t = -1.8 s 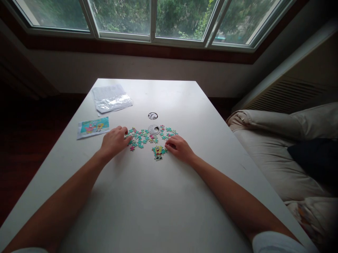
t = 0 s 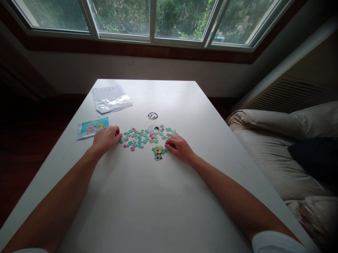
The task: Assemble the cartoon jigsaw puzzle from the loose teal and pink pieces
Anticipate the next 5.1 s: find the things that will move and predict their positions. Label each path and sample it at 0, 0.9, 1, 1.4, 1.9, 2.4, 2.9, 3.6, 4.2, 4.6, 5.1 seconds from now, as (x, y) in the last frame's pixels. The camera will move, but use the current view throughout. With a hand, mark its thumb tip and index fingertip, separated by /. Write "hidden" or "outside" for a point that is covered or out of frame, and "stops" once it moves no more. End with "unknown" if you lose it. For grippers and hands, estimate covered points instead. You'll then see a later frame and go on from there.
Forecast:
teal jigsaw piece: hidden hidden hidden hidden hidden hidden hidden (126, 140) (134, 137) (157, 144) (165, 142)
left hand: (122, 134)/(118, 136) (125, 135)/(125, 134) (125, 135)/(125, 134) (126, 136)/(126, 133) (126, 136)/(126, 135) (124, 133)/(126, 134) (124, 136)/(125, 136) (126, 140)/(124, 138) (132, 138)/(133, 137) (152, 149)/(152, 150) (159, 163)/(164, 157)
right hand: (166, 146)/(167, 148) (175, 135)/(175, 138) (175, 135)/(175, 138) (175, 136)/(174, 138) (174, 136)/(174, 138) (174, 136)/(173, 138) (174, 136)/(173, 138) (173, 136)/(173, 139) (171, 138)/(171, 140) (160, 149)/(159, 145) (167, 142)/(165, 141)

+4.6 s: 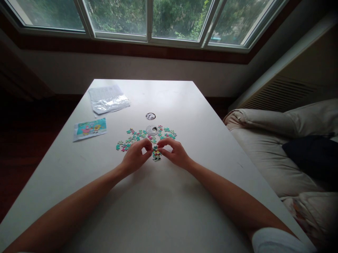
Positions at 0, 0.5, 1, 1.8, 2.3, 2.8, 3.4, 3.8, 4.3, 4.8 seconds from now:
teal jigsaw piece: (156, 146) (163, 143) (161, 148) (162, 151) (165, 154) stops
teal jigsaw piece: hidden hidden hidden hidden hidden hidden (168, 139) (164, 141) (163, 143) (163, 144)
left hand: (151, 151)/(151, 151) (158, 164)/(163, 158) (157, 165)/(162, 163) (157, 165)/(161, 162) (157, 165)/(162, 162) (157, 167)/(162, 165) (158, 167)/(161, 166) (157, 168)/(163, 165) stops
right hand: (159, 150)/(158, 146) (165, 143)/(164, 141) (164, 148)/(162, 147) (163, 149)/(164, 148) (166, 143)/(166, 144) (170, 139)/(169, 140) (170, 139)/(168, 140) (165, 144)/(162, 137) (166, 145)/(162, 141) (166, 144)/(165, 144)

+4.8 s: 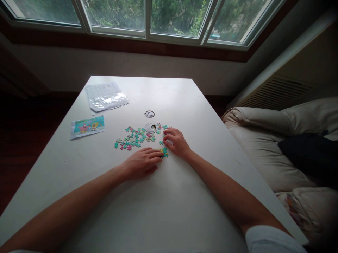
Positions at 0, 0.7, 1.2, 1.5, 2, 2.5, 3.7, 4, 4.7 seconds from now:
right hand: (165, 142)/(164, 142) (166, 140)/(164, 138) (163, 144)/(162, 142) (163, 144)/(162, 143) (165, 142)/(165, 143) (177, 132)/(173, 132) (170, 138)/(165, 137) (178, 133)/(173, 132) (178, 133)/(173, 133)

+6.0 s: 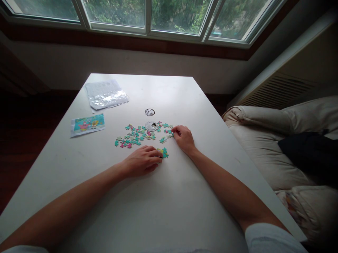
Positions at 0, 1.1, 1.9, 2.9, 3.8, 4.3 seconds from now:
left hand: (157, 165)/(162, 163) (121, 137)/(118, 138) (126, 138)/(119, 143) (131, 137)/(130, 138) (139, 142)/(138, 129) (139, 139)/(140, 127)

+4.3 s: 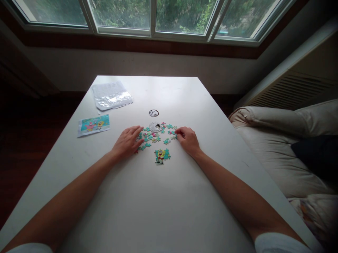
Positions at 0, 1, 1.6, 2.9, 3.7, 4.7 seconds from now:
left hand: (143, 140)/(144, 128) (137, 135)/(138, 128) (143, 141)/(144, 130) (148, 143)/(149, 144) (147, 141)/(148, 139) (148, 142)/(148, 142)

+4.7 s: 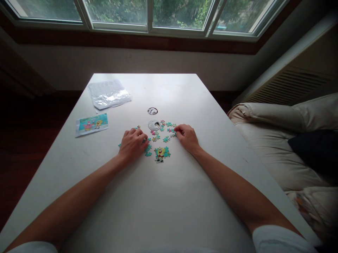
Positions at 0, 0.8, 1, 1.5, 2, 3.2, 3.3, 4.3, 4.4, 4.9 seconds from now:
teal jigsaw piece: hidden hidden hidden (147, 141) (150, 141) (157, 142) (158, 142) (163, 144) stops
left hand: (148, 141)/(147, 140) (148, 141)/(148, 141) (147, 143)/(148, 143) (147, 143)/(147, 141) (147, 143)/(149, 144) (156, 145)/(154, 146) (156, 144)/(154, 145) (157, 157)/(162, 156) stops
right hand: (178, 132)/(175, 132) (178, 132)/(174, 132) (178, 132)/(174, 132) (178, 132)/(175, 132) (178, 132)/(175, 132) (162, 145)/(159, 145) (162, 145)/(160, 143) (167, 144)/(162, 144) stops

